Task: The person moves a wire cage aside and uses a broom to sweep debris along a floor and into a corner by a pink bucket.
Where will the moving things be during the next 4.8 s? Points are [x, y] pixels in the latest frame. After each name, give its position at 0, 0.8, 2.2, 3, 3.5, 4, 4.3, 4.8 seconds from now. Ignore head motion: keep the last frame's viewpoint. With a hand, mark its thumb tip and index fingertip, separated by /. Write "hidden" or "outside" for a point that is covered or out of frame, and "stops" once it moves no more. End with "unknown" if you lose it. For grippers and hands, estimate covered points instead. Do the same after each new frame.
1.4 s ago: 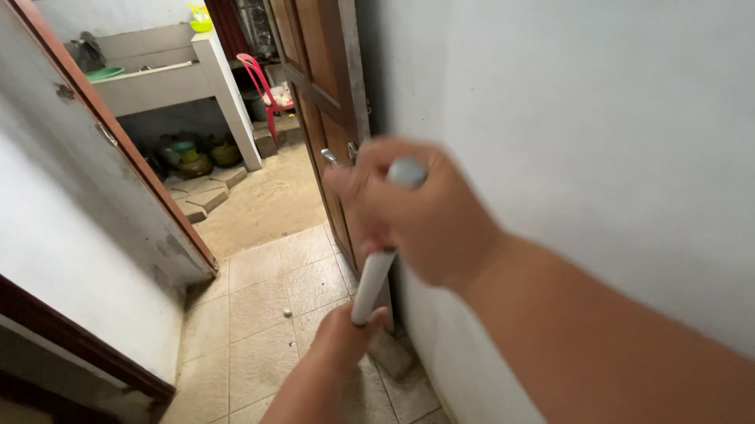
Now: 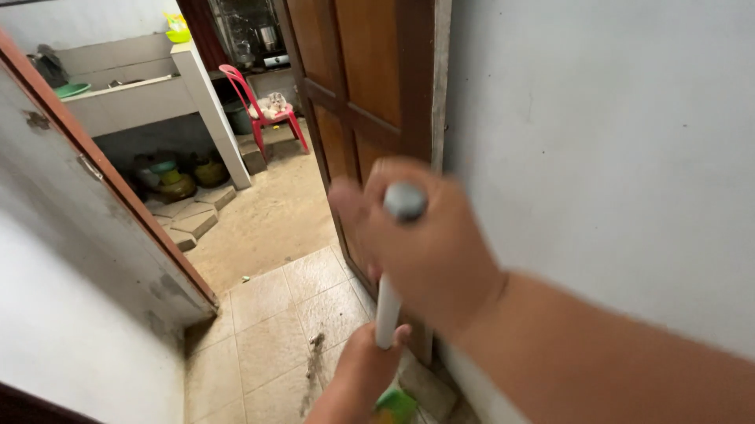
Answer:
broom with gray handle and green head: [388, 309] [377, 292] [220, 304] [201, 334] [175, 245] [217, 267] [211, 230] [220, 190]
left hand: [408, 334]/[398, 346] [402, 332]/[391, 355] [272, 339]/[266, 338] [220, 395]/[209, 403] [221, 274]/[221, 279] [243, 314]/[241, 317] [253, 257]/[250, 269] [269, 245]/[265, 263]
right hand: [340, 200]/[376, 234] [297, 97]/[349, 147] [57, 196]/[131, 223] [157, 223]/[171, 238] [55, 138]/[94, 161] [160, 152]/[178, 179] [131, 131]/[152, 155] [131, 58]/[169, 91]

